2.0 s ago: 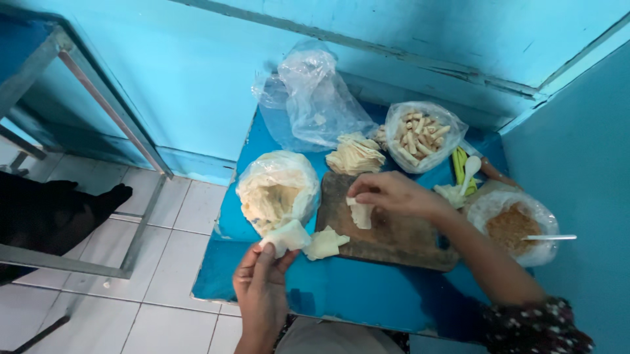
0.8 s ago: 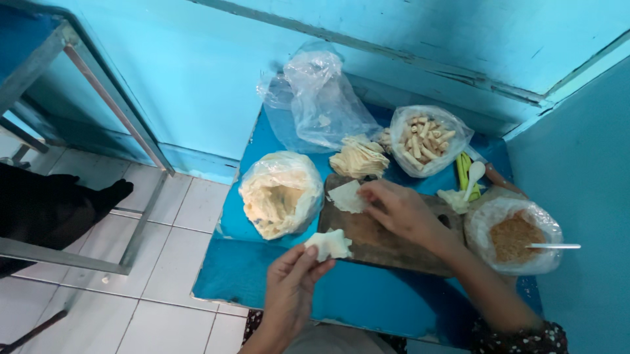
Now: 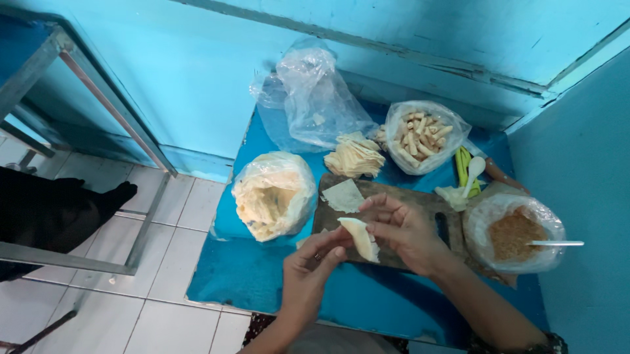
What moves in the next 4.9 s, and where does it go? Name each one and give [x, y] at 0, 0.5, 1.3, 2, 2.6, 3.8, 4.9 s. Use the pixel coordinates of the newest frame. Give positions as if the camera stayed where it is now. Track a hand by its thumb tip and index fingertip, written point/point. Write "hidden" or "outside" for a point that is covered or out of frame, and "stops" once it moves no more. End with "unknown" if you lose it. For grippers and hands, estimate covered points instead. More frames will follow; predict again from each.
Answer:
thin pastry wrapper: [362, 239] [355, 235] [337, 221] [347, 220] stops
thin pastry wrapper: [354, 234] [339, 236] [298, 238] [350, 252] [351, 244] [340, 246] [347, 235]
left hand: [341, 252]/[343, 232] [337, 249]/[346, 240] [295, 250]/[307, 235] [341, 268]/[351, 261] [337, 266]/[348, 248] [318, 264]/[318, 237] [330, 233]/[328, 222]
right hand: [370, 227]/[364, 210] [372, 234]/[367, 210] [356, 235]/[353, 220] [366, 244]/[363, 215] [357, 260]/[360, 210] [351, 238]/[351, 200] [359, 232]/[361, 200]

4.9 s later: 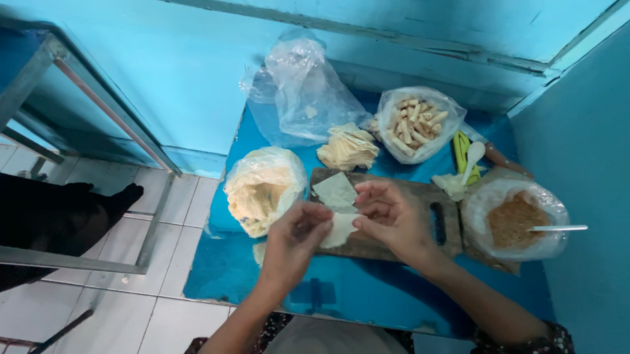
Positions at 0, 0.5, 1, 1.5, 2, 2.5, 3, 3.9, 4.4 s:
left hand: [329, 227]/[326, 216] [327, 240]/[337, 227] [332, 239]/[333, 224] [346, 230]/[350, 215] [342, 222]/[343, 204] [329, 217]/[334, 199] [324, 226]/[329, 207] [338, 223]/[343, 212] [323, 221]/[328, 200]
right hand: [358, 224]/[359, 192] [351, 235]/[347, 211] [356, 230]/[351, 209] [287, 197]/[278, 194] [299, 178]/[288, 196] [374, 196]/[361, 195] [362, 232]/[345, 212] [286, 194]/[291, 191] [363, 184]/[336, 185]

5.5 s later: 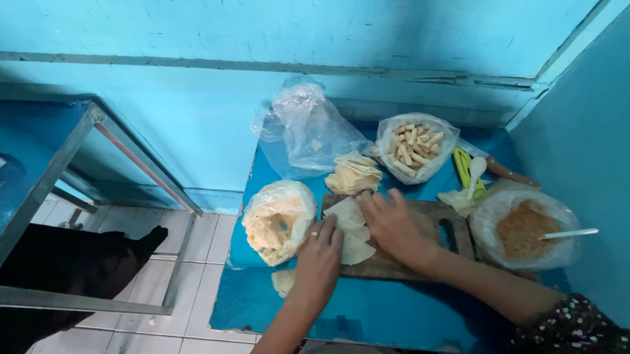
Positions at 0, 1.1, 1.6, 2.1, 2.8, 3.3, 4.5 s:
left hand: [335, 246]/[337, 231] [298, 276]/[298, 263] [330, 263]/[323, 258] [334, 263]/[328, 255] [335, 266]/[328, 261] [334, 262]/[330, 259] [342, 259]/[341, 249]
right hand: [368, 225]/[358, 196] [488, 255]/[475, 221] [517, 223]/[550, 192] [348, 257]/[344, 222] [371, 264]/[351, 243] [361, 256]/[354, 237] [364, 256]/[359, 227]

